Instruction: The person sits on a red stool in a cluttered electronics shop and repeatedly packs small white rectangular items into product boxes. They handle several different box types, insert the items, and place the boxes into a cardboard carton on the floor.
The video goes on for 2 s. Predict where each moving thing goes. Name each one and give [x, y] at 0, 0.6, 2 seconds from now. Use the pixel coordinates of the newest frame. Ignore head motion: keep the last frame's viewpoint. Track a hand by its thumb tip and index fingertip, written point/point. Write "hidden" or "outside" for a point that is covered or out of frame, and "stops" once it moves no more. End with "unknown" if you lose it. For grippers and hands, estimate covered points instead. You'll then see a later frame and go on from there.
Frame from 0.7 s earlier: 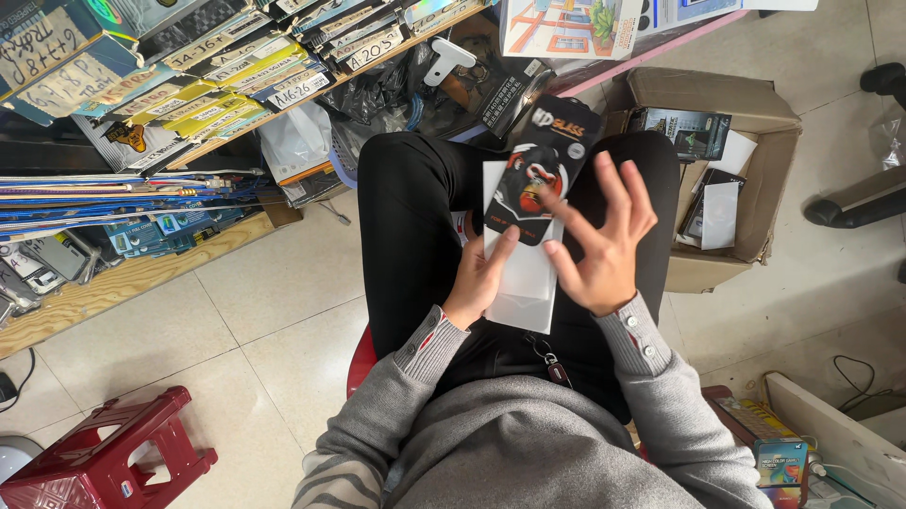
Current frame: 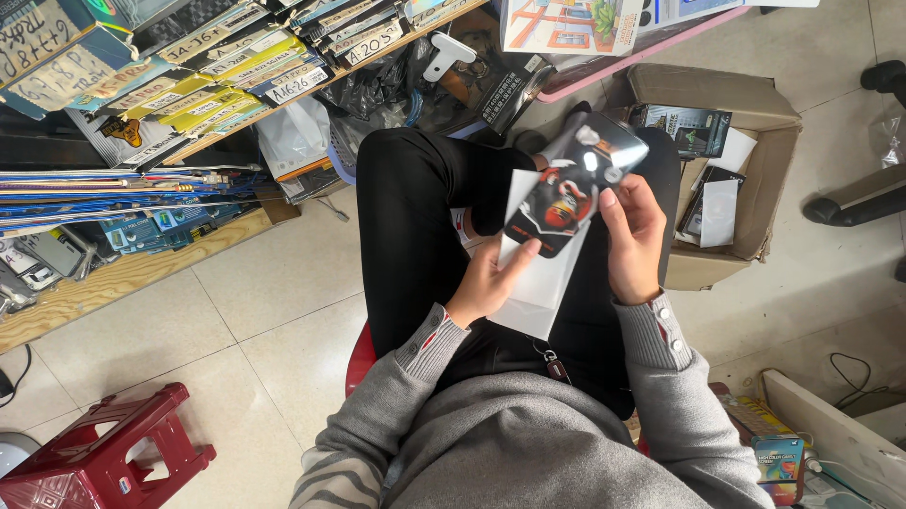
black screen protector with red artwork: [572, 187] [571, 212] [650, 167]
left hand: [545, 239]/[545, 259] [514, 231]/[512, 261] [534, 242]/[532, 251]
right hand: [606, 194]/[602, 181] [592, 203]/[590, 206] [677, 182]/[685, 164]

